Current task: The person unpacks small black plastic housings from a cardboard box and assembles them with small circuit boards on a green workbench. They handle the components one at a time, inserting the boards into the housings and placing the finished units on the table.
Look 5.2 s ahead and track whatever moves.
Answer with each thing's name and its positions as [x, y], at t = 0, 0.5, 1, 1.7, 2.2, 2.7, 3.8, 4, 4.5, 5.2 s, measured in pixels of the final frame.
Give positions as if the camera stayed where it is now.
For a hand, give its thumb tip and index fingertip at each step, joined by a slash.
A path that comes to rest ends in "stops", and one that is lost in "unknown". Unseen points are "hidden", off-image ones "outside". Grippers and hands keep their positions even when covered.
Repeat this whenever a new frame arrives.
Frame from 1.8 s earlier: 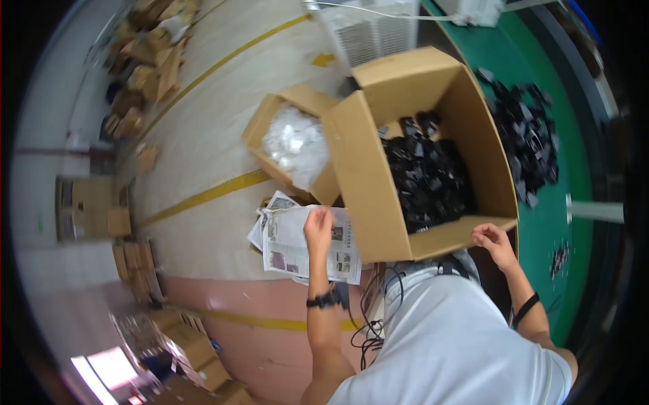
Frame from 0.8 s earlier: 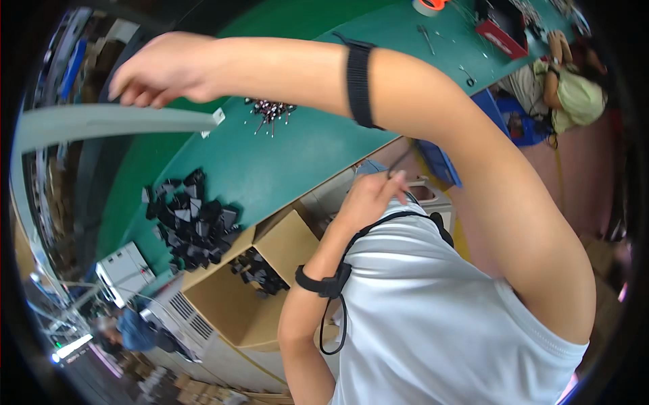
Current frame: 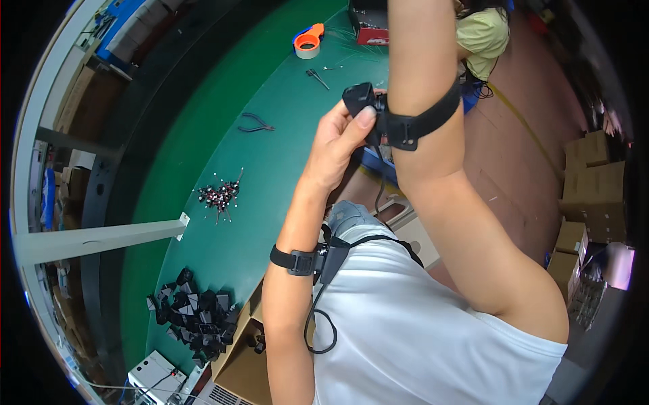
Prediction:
gray plastic stool: [408, 231] [408, 231] [408, 231] [408, 231] [408, 231] [408, 231] [393, 215] [393, 209] hidden hidden
left hand: [366, 107]/[375, 100] [336, 116]/[336, 130] [349, 132]/[330, 140] [357, 191]/[349, 184] [307, 313]/[308, 312] unknown

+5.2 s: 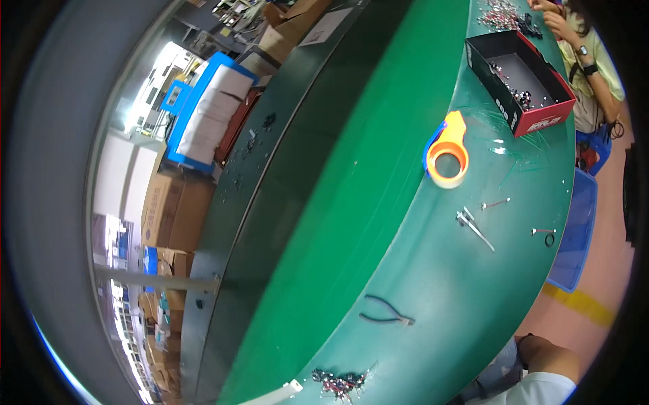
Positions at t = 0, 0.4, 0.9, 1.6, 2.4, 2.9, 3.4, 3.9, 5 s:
black plastic housing: hidden hidden hidden outside [323, 383] [328, 382] [330, 385] [323, 384] [314, 296]
small wired circuit board: hidden hidden hidden [356, 381] outside outside outside outside hidden
right hand: [508, 331]/[507, 334] [505, 303]/[502, 308] outside/[459, 403] [366, 359]/[361, 350] [327, 380]/[325, 376] [337, 389]/[330, 389] [339, 394]/[334, 393] [343, 397]/[332, 394] [330, 292]/[322, 291]

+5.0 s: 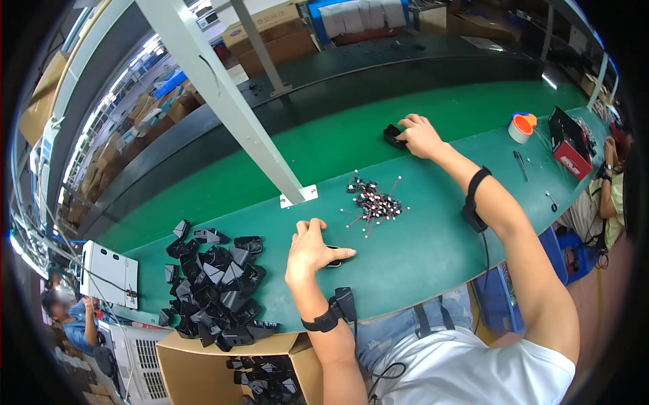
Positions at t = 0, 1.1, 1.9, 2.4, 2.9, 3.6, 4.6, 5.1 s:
black plastic housing: [394, 136] [376, 140] stops
black plastic housing: [333, 256] [363, 211] [391, 200] [400, 199] [401, 202] [393, 212] [380, 203] [377, 199]
left hand: [351, 255]/[321, 227] [374, 222]/[360, 202] [396, 214]/[379, 192] [401, 211]/[388, 197] [400, 210]/[390, 195] [402, 210]/[396, 187] [405, 200]/[386, 178] [383, 185]/[386, 181]
right hand: [408, 142]/[400, 140] [401, 185]/[397, 181] [405, 191]/[405, 184] [402, 192]/[406, 188] [403, 195]/[406, 192] [408, 186]/[408, 179] [410, 182]/[403, 171] [404, 204]/[395, 191]

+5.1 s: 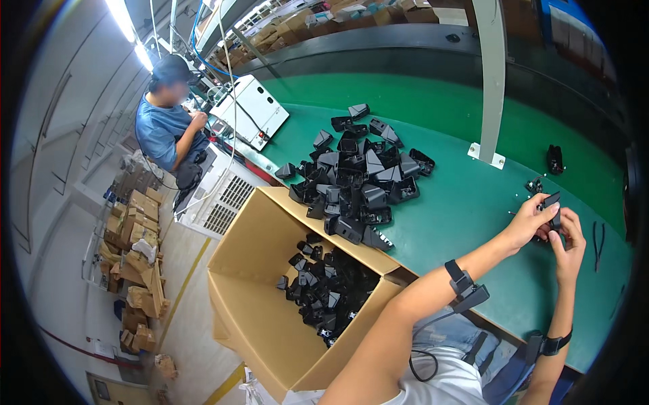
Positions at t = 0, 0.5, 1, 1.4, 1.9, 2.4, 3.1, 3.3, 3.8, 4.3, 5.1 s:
black plastic housing: [551, 211] [551, 215] [582, 209] [580, 210] [581, 178] [583, 169] stops
black plastic housing: [422, 162] [422, 162] [422, 162] [422, 162] [422, 162] [425, 157] [487, 181] [503, 185] [541, 198] [548, 213] [550, 205]
small wired circuit board: hidden hidden hidden hidden hidden hidden [527, 179] [524, 182] [536, 211] [539, 224] [544, 218]
left hand: [553, 205]/[554, 203] [556, 211]/[556, 206] [539, 197]/[536, 209] [539, 200]/[530, 213] [457, 166]/[437, 150] [462, 160]/[449, 146] [480, 194]/[484, 161] [500, 199]/[499, 163] [531, 228]/[541, 174] [532, 243]/[549, 194] [541, 235]/[549, 181]
right hand: [553, 235]/[555, 218] [551, 240]/[551, 228] [560, 227]/[547, 220] [560, 228]/[546, 220] [574, 193]/[577, 183] [562, 200]/[563, 183] [525, 186]/[524, 178] [519, 188]/[521, 182] [542, 216]/[544, 209] [545, 234]/[548, 226] [546, 223]/[553, 224]

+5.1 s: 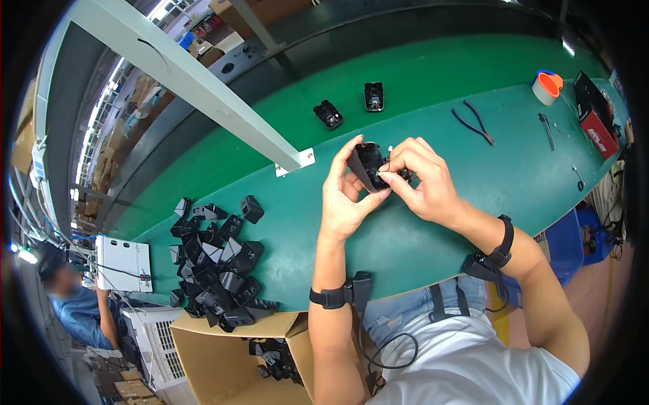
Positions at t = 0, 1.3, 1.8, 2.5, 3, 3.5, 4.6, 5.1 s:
black plastic housing: [368, 166] [383, 166] [387, 94] [367, 106] stops
black plastic housing: [251, 210] [251, 210] [251, 210] [262, 198] [271, 185] [359, 155] [406, 169] [414, 175]
small wired circuit board: [380, 174] [388, 167] [379, 143] [367, 112] stops
small wired circuit board: hidden hidden hidden hidden [410, 162] [421, 160] [426, 141] [429, 136]
left hand: [390, 191]/[359, 137] [388, 191]/[357, 138] [294, 170]/[270, 159] [287, 191]/[266, 188] [287, 172]/[268, 174] [321, 137]/[368, 143] [404, 167]/[407, 153] [415, 174]/[413, 159]
right hand: [385, 177]/[393, 172] [385, 200]/[375, 185] [381, 119]/[375, 108] [403, 149]/[390, 120] [408, 161]/[404, 143] [436, 160]/[421, 141] [429, 144]/[430, 144] [437, 135]/[437, 132]

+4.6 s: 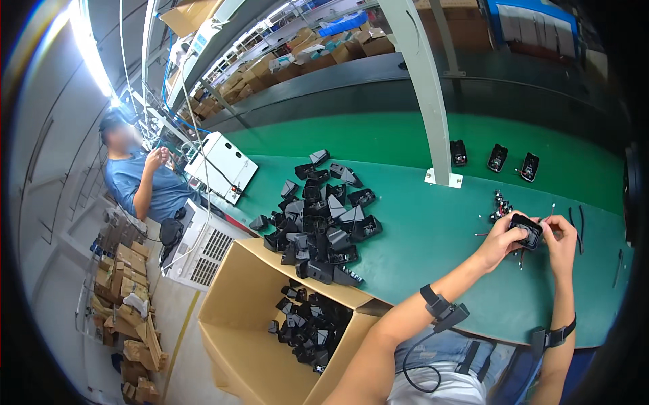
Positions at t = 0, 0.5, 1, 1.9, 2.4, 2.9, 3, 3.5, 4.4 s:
small wired circuit board: [542, 221] [547, 218] [541, 225] [522, 244] [517, 251] [516, 246] [516, 247] [516, 252] [513, 245]
left hand: [523, 231]/[528, 221] [527, 240]/[531, 228] [526, 246]/[530, 235] [509, 207]/[522, 227] [511, 205]/[520, 235] [514, 207]/[516, 235] [514, 207]/[516, 234] [512, 204]/[519, 236] [503, 196]/[516, 230]
right hand: [544, 225]/[544, 225] [552, 221]/[553, 218] [546, 227]/[548, 224] [527, 247]/[529, 237] [522, 256]/[524, 248] [522, 254]/[523, 247] [522, 255]/[522, 247] [518, 256]/[523, 242] [511, 263]/[517, 244]

